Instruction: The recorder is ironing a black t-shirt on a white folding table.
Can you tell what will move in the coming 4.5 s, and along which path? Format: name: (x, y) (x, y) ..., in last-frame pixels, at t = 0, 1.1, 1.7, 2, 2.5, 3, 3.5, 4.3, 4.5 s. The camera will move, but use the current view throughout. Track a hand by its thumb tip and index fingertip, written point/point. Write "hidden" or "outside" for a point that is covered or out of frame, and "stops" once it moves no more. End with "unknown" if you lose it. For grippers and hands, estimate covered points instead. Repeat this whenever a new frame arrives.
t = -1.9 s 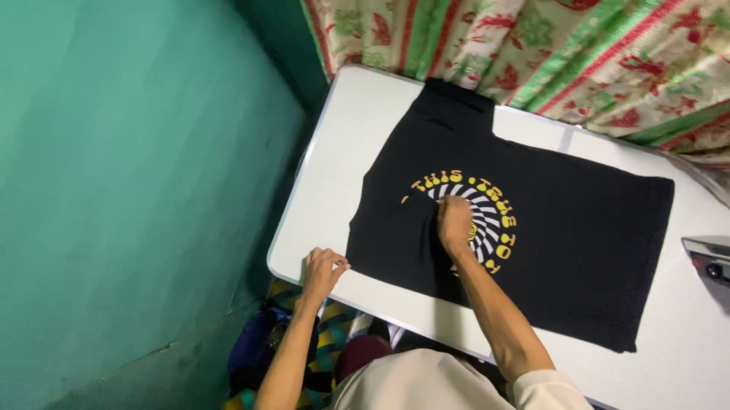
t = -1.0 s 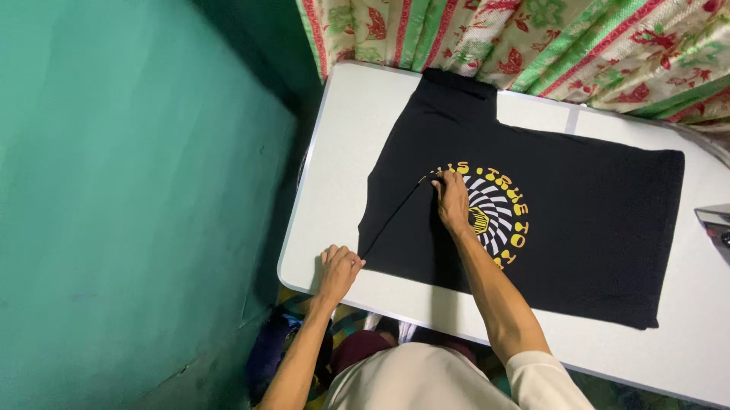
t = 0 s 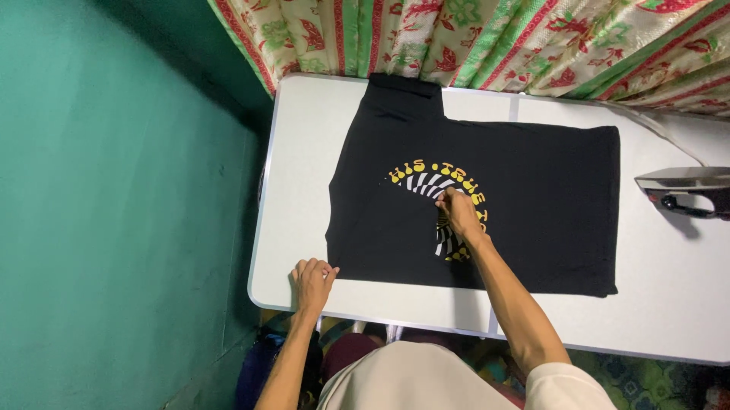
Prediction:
black t-shirt with yellow and white print: (472, 196) (476, 192) (476, 193) (481, 194) (478, 199) (476, 202) (488, 205) (480, 202) (480, 201)
left hand: (338, 270)/(329, 275) (339, 275)/(328, 275) (365, 267)/(359, 239) (371, 263)/(363, 237) (409, 257)/(406, 236) (440, 257)/(434, 255) (443, 258)/(439, 244) (388, 272)/(358, 256) (389, 273)/(359, 257)
right hand: (434, 203)/(436, 200) (383, 170)/(388, 161) (438, 201)/(442, 202) (445, 201)/(450, 198) (585, 281)/(598, 270) (593, 270)/(593, 268) (622, 274)/(628, 271) (608, 300)/(614, 299) (603, 302)/(609, 303)

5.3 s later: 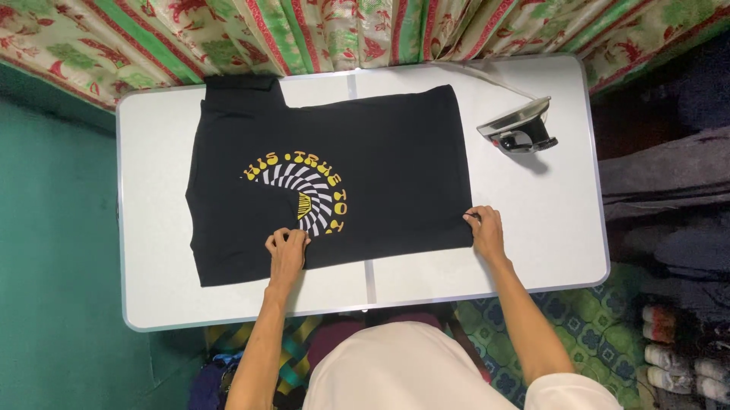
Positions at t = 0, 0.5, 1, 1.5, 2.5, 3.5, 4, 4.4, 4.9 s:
black t-shirt with yellow and white print: (330, 179) (331, 173) (325, 176) (323, 175) (308, 176) (312, 178) (313, 174) (322, 171) (309, 169)
left hand: (308, 240)/(305, 240) (292, 253)/(269, 234) (258, 257)/(231, 246) (202, 284)/(197, 281) (196, 279)/(192, 284) (228, 267)/(205, 245) (233, 257)/(214, 235) (238, 256)/(216, 232) (244, 242)/(231, 221)
right hand: (464, 214)/(467, 214) (466, 239)/(475, 240) (475, 241)/(479, 239) (396, 210)/(396, 203) (231, 169)/(235, 167) (262, 226)/(265, 196) (241, 207)/(239, 181) (241, 171)/(246, 169) (236, 204)/(229, 194)

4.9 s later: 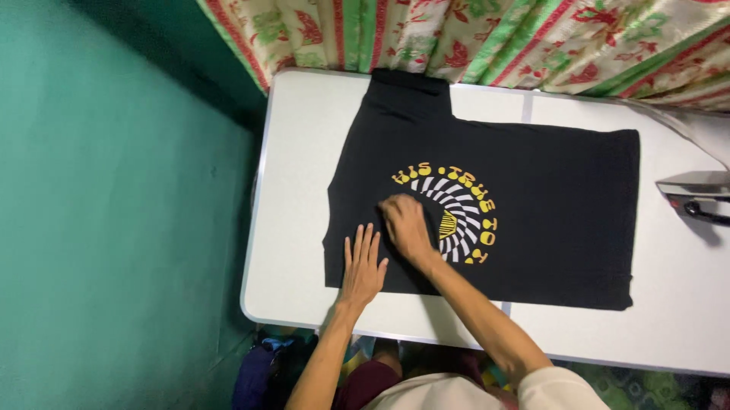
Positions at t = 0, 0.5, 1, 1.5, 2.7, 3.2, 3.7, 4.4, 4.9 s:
left hand: (387, 259)/(379, 233) (410, 262)/(401, 233) (437, 283)/(439, 249) (388, 225)/(398, 206) (387, 263)/(385, 237) (390, 272)/(377, 242) (401, 262)/(384, 236) (487, 299)/(470, 269) (485, 302)/(470, 269)
right hand: (384, 215)/(381, 204) (455, 214)/(457, 214) (445, 206)/(446, 210) (412, 226)/(411, 208) (398, 259)/(403, 231) (517, 271)/(548, 251) (584, 295)/(613, 279) (613, 317)/(618, 316) (629, 319)/(628, 319)

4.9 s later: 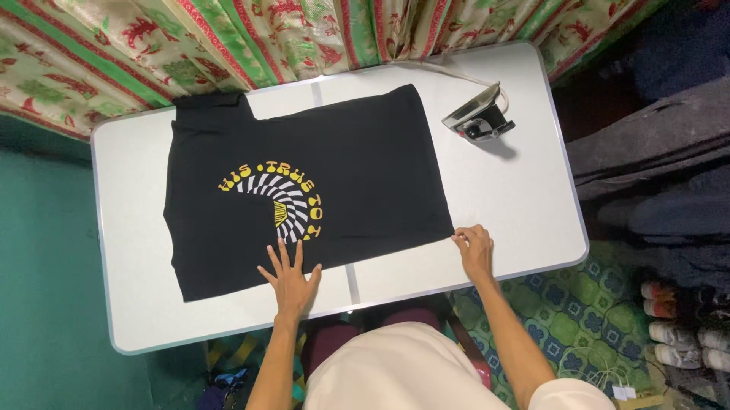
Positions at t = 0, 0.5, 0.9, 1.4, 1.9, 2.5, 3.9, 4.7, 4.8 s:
left hand: (321, 265)/(301, 242) (355, 256)/(344, 234) (356, 255)/(343, 229) (344, 255)/(333, 228) (364, 254)/(357, 229) (364, 257)/(355, 232) (231, 279)/(212, 261) (207, 275)/(187, 257) (206, 275)/(187, 257)
right hand: (453, 237)/(455, 237) (442, 213)/(449, 213) (446, 206)/(452, 210) (406, 244)/(413, 218) (380, 237)/(384, 210) (366, 245)/(365, 219) (235, 283)/(222, 264) (204, 237)/(194, 212) (203, 223)/(198, 197)

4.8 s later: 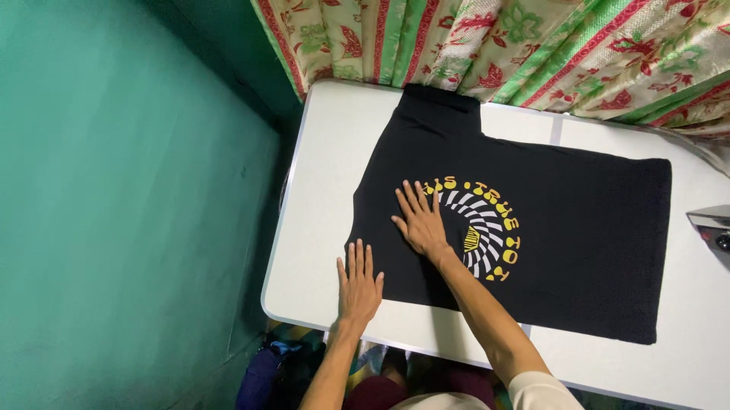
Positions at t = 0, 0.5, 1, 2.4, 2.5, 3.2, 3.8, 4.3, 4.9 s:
black t-shirt with yellow and white print: (508, 225) (508, 225) (508, 225) (508, 225) (508, 225) (508, 225) (508, 225) (508, 225) (520, 235)
left hand: (383, 273)/(370, 247) (384, 277)/(371, 249) (399, 279)/(386, 250) (388, 277)/(365, 251) (391, 277)/(367, 252) (533, 310)/(523, 293) (529, 313)/(516, 281) (580, 336)/(576, 302) (596, 341)/(588, 304)
right hand: (391, 218)/(395, 190) (430, 233)/(436, 203) (424, 238)/(432, 210) (598, 316)/(631, 302) (624, 327)/(657, 317) (634, 336)/(662, 320) (641, 337)/(670, 319) (614, 335)/(636, 313) (649, 355)/(651, 356)

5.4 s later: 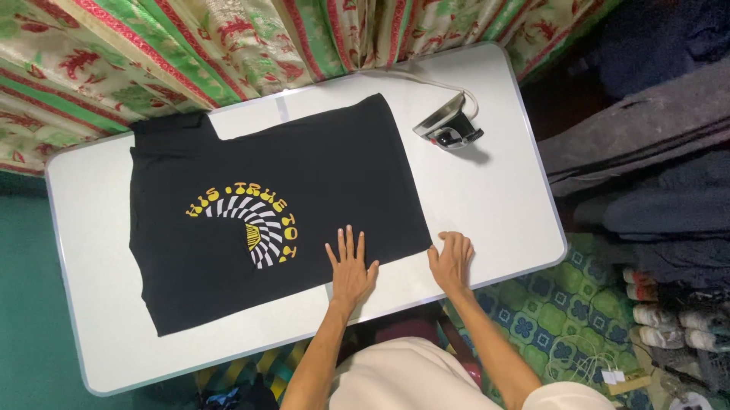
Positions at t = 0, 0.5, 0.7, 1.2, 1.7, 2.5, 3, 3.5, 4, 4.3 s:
left hand: (379, 261)/(363, 233) (327, 265)/(310, 242) (330, 266)/(314, 242) (235, 304)/(211, 286) (231, 300)/(207, 282) (193, 320)/(163, 305) (188, 320)/(156, 306) stops
right hand: (432, 246)/(438, 238) (387, 236)/(399, 210) (357, 247)/(361, 220) (384, 233)/(390, 207) (293, 266)/(290, 240) (221, 253)/(219, 225) (170, 266)/(160, 239) (173, 288)/(158, 265) (193, 295)/(183, 269) (204, 258)/(202, 227)

